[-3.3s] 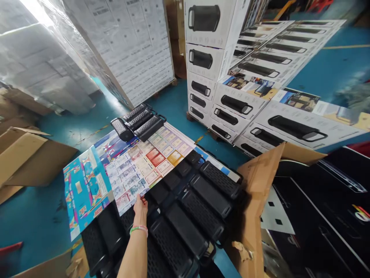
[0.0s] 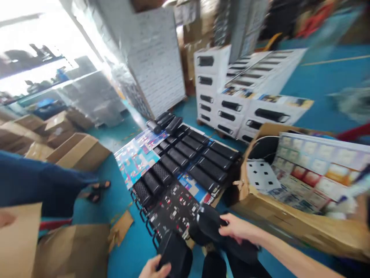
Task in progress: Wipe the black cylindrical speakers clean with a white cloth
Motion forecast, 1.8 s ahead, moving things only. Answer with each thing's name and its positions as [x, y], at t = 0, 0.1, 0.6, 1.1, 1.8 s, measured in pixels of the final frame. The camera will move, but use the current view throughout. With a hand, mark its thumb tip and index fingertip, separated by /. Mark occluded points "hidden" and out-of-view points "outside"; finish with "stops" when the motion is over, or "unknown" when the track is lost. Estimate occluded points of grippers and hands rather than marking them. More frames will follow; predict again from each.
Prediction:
pair of black speakers: [223, 233] [244, 248] hidden hidden hidden
pair of black speakers: [173, 256] [191, 271] outside hidden hidden
right hand: [225, 237]/[226, 232] [248, 258]/[245, 247] unknown

